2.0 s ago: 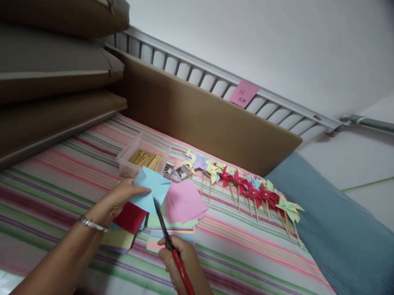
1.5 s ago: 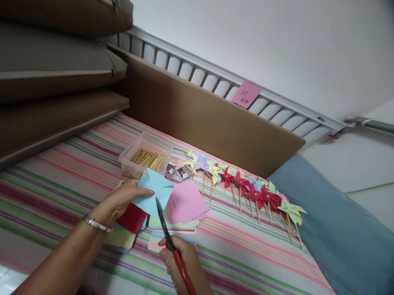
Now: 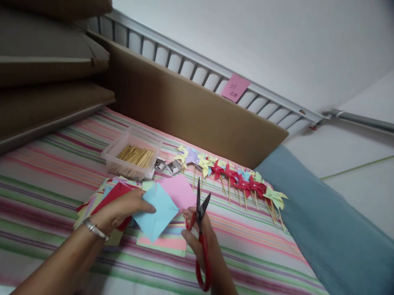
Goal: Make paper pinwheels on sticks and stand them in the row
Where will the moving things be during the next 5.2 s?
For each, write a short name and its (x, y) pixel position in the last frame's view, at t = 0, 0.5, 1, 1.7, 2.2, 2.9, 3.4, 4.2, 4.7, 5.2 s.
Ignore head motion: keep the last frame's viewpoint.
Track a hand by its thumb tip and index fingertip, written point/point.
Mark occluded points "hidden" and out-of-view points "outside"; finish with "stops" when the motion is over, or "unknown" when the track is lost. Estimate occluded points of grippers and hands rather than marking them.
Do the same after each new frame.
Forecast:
light blue pinwheel paper: (157, 211) (180, 213) (150, 185) (140, 188) (141, 188) (140, 188) (157, 197) (192, 215) (194, 179) (164, 193)
red-handled scissors: (200, 229) (204, 219) (178, 233) (165, 242) (165, 242) (164, 242) (215, 275) (249, 253) stops
left hand: (157, 211)/(161, 206) (178, 203)/(180, 203) (154, 187)/(153, 183) (142, 190)/(143, 186) stops
right hand: (185, 229)/(189, 210) (197, 214)/(199, 206) (165, 232)/(165, 222) (151, 246)/(150, 244) (149, 246)/(149, 243) (148, 246)/(148, 246) outside/(222, 272) (203, 222)/(201, 206) (201, 195)/(198, 193) (184, 202)/(172, 198)

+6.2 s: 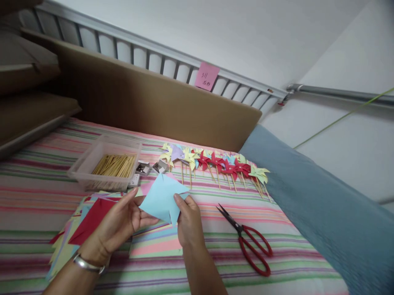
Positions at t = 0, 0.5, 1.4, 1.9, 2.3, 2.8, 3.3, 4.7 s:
light blue pinwheel paper: (163, 198) (160, 197) (146, 193) (147, 191) (149, 194) (151, 198) (152, 201) (163, 209)
left hand: (144, 190)/(157, 194) (142, 193)/(149, 196) (148, 195)/(147, 194) (149, 195)/(145, 197) (153, 198)/(149, 198) (154, 200)/(150, 206) (154, 202)/(150, 208) (165, 208)/(164, 208)
right hand: (175, 193)/(173, 194) (171, 192)/(171, 196) (159, 211)/(151, 205) (151, 216)/(144, 217) (150, 213)/(148, 216) (155, 208)/(153, 212) (157, 205)/(159, 208) (165, 207)/(169, 190)

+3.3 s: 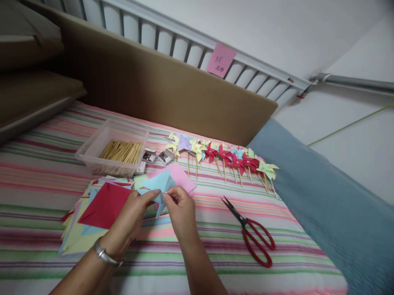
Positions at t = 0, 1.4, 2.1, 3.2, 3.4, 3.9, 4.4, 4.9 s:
light blue pinwheel paper: (159, 188) (170, 197) (171, 195) (170, 195) (169, 195) (166, 196) (149, 187) (154, 188)
left hand: (162, 190)/(158, 195) (173, 197)/(171, 196) (171, 196)/(171, 199) (168, 197)/(165, 202) (168, 196)/(164, 203) (167, 195)/(167, 195) (151, 187)/(149, 187) (155, 190)/(153, 190)
right hand: (165, 193)/(166, 196) (173, 196)/(177, 179) (173, 194)/(178, 181) (172, 195)/(179, 179) (171, 195)/(177, 180) (167, 196)/(173, 181) (166, 203)/(157, 193) (163, 203)/(158, 205)

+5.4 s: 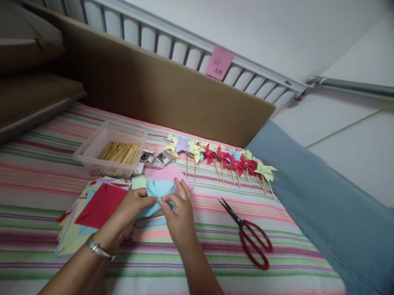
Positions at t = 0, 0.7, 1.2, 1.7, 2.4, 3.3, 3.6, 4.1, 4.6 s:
light blue pinwheel paper: (159, 195) (159, 197) (165, 218) (171, 213) (167, 197) (149, 191) (155, 194) (156, 197) (158, 197)
left hand: (161, 198)/(161, 197) (163, 200)/(162, 199) (163, 220)/(164, 223) (169, 212)/(168, 209) (169, 197)/(164, 203) (152, 190)/(149, 191) (159, 194)/(156, 196) (161, 199)/(158, 200) (163, 198)/(159, 201)
right hand: (163, 202)/(161, 204) (166, 202)/(163, 202) (168, 216)/(170, 187) (173, 214)/(173, 185) (171, 195)/(182, 177) (163, 206)/(155, 207) (163, 202)/(160, 205) (164, 202)/(162, 205) (167, 202)/(163, 205)

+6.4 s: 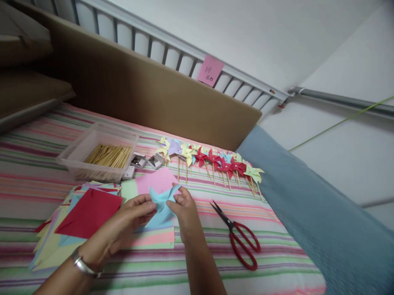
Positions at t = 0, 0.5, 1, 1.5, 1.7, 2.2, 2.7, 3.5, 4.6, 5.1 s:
light blue pinwheel paper: (161, 206) (155, 204) (135, 192) (138, 193) (142, 194) (144, 199) (146, 196) (146, 201) (148, 201) (150, 202)
left hand: (158, 201)/(160, 199) (157, 200)/(158, 199) (137, 189)/(135, 189) (140, 190)/(139, 191) (145, 194)/(144, 195) (147, 195)/(146, 196) (151, 198)/(148, 200) (150, 200)/(148, 200) (154, 200)/(153, 200) (156, 202)/(155, 201)
right hand: (166, 201)/(171, 184) (157, 201)/(165, 186) (148, 206)/(155, 188) (153, 209)/(144, 206) (150, 208)/(146, 210) (156, 206)/(151, 203) (152, 208)/(147, 207) (153, 218)/(143, 218) (154, 206)/(154, 209) (157, 205)/(155, 210)

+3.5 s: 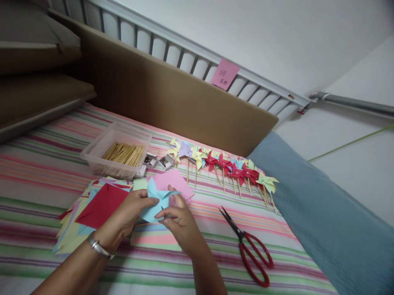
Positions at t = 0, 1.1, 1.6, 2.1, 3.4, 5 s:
light blue pinwheel paper: (158, 201) (160, 200) (162, 201) (163, 200) (69, 153) (80, 156)
left hand: (162, 199)/(160, 200) (166, 201)/(164, 200) (168, 203)/(166, 202) (165, 199)/(162, 199) (76, 155)/(72, 155) (85, 159)/(82, 157)
right hand: (164, 218)/(155, 216) (165, 206)/(164, 210) (167, 205)/(166, 210) (174, 199)/(173, 198) (160, 158)/(164, 158) (154, 157)/(159, 155)

